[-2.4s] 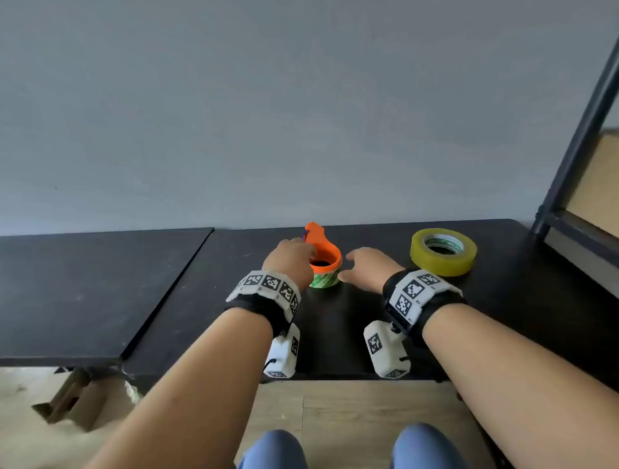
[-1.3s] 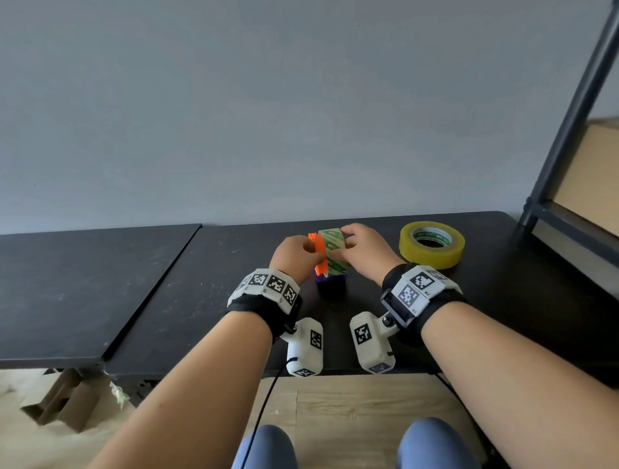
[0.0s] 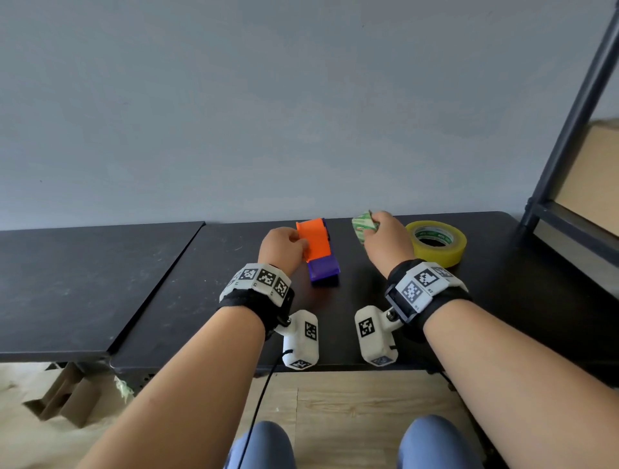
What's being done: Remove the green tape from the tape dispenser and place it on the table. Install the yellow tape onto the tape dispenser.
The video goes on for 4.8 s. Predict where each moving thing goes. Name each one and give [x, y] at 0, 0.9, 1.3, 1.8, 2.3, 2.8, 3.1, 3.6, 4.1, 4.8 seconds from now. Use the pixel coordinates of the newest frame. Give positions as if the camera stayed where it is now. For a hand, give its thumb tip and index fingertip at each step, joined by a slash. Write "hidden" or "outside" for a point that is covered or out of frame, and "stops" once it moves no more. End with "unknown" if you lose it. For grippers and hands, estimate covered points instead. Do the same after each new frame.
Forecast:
green patterned tape roll: [365, 227] [345, 234] [404, 229] [491, 266] [512, 277] stops
yellow tape roll: [436, 243] [436, 243] [436, 243] [436, 243] [436, 243] [436, 243] [436, 243] [436, 243] [440, 240] [416, 248]
left hand: [308, 247]/[307, 254] [287, 259]/[283, 246] [351, 248]/[353, 226] [418, 262]/[419, 241] [389, 246]/[392, 224] [299, 249]/[304, 235] [309, 253]/[307, 263] [312, 260]/[316, 260] [338, 239]/[341, 231] [341, 242]/[346, 230]
right hand: [369, 227]/[371, 216] [359, 241]/[353, 229] [417, 239]/[411, 223] [508, 271]/[504, 261] [476, 254]/[461, 245] [341, 254]/[340, 242] [318, 265]/[321, 251] [359, 252]/[345, 243] [407, 247]/[401, 241] [421, 256]/[409, 253]

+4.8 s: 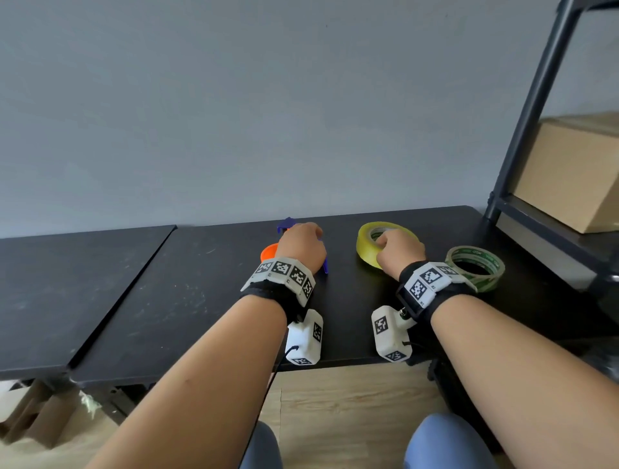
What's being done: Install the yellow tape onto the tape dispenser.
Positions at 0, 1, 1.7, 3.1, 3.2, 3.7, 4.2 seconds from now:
orange and purple tape dispenser: [282, 247] [282, 247] [282, 247] [280, 248] [279, 247] [280, 240] [295, 249]
yellow tape roll: [385, 244] [299, 233] [283, 238] [273, 264] [272, 264] [275, 257] [293, 244]
left hand: [311, 240]/[317, 228] [268, 215]/[273, 219] [267, 228]/[268, 233] [244, 265]/[252, 261] [247, 273]/[255, 268] [258, 259]/[260, 265] [274, 225]/[282, 235]
right hand: [389, 251]/[379, 249] [311, 211]/[326, 202] [304, 225]/[313, 233] [274, 274]/[272, 252] [272, 281]/[273, 258] [279, 268]/[278, 245] [299, 248]/[293, 240]

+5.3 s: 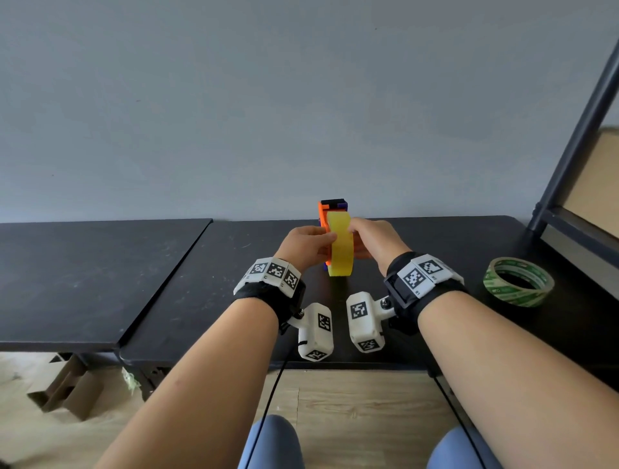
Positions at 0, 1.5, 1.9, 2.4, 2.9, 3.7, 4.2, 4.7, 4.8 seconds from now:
orange and purple tape dispenser: [329, 227] [335, 263] [334, 264] stops
left hand: [335, 236]/[330, 234] [335, 220]/[327, 225] [338, 245]/[328, 225] [333, 227]/[336, 227] [337, 240]/[340, 235] [335, 217]/[334, 241] stops
right hand: [349, 229]/[346, 239] [351, 248]/[340, 247] [348, 242]/[341, 246] [349, 248]/[338, 247] [348, 245]/[342, 249] [348, 248]/[341, 249] [345, 240]/[342, 247] [338, 235]/[337, 245] [340, 239]/[337, 246]

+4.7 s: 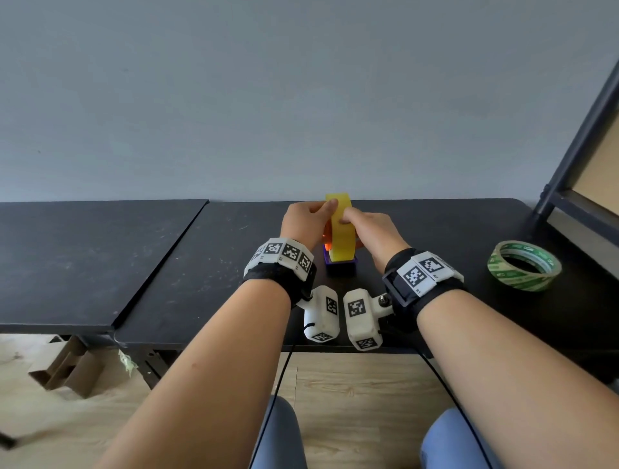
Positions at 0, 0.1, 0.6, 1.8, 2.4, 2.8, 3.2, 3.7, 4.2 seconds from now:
left hand: [337, 199]/[336, 224] [338, 198]/[334, 224] [341, 225]/[325, 197] [337, 208]/[332, 204] [343, 224]/[327, 202] [338, 208]/[335, 204] [337, 207]/[331, 204] [336, 206]/[332, 203] [341, 225]/[328, 204]
right hand: [340, 217]/[338, 226] [341, 221]/[338, 228] [349, 231]/[341, 233] [347, 232]/[343, 238] [354, 242]/[341, 234] [348, 222]/[343, 228] [351, 240]/[343, 243] [349, 234]/[346, 234] [351, 235]/[345, 236]

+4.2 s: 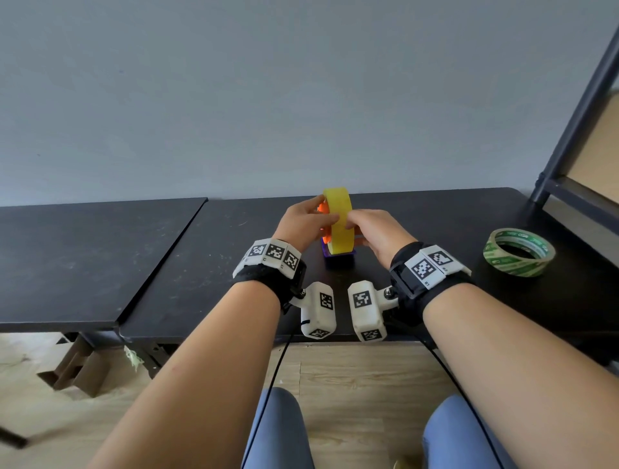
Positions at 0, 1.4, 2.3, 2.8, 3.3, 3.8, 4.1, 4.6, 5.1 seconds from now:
left hand: [338, 218]/[324, 198] [332, 203]/[332, 199] [340, 221]/[331, 200] [337, 206]/[342, 208] [334, 205]/[341, 207] [340, 221]/[338, 200] [338, 220]/[326, 198] [334, 202]/[336, 198] [331, 201]/[335, 199]

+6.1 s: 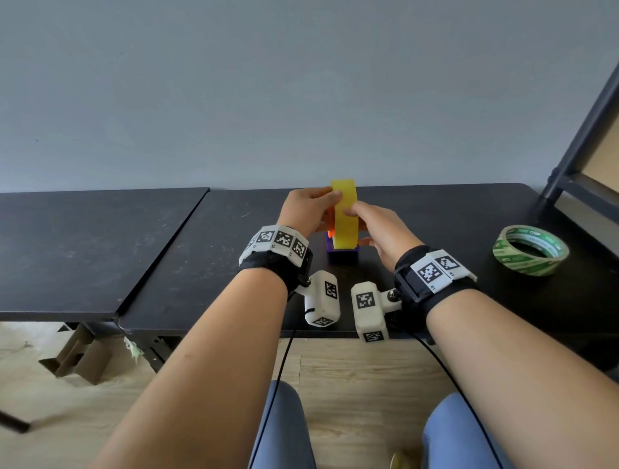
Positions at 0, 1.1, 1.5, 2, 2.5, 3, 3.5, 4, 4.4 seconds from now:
left hand: [339, 192]/[342, 191] [343, 192]/[348, 199] [343, 192]/[347, 202] [344, 189]/[347, 202] [341, 210]/[335, 191] [340, 192]/[348, 197] [340, 188]/[344, 195] [338, 189]/[345, 197] [338, 194]/[341, 189]
right hand: [344, 210]/[340, 212] [349, 210]/[343, 214] [353, 222]/[347, 223] [353, 220]/[346, 222] [353, 224]/[346, 223] [356, 225]/[347, 224] [352, 214]/[347, 220] [349, 211]/[344, 215] [350, 221]/[344, 220]

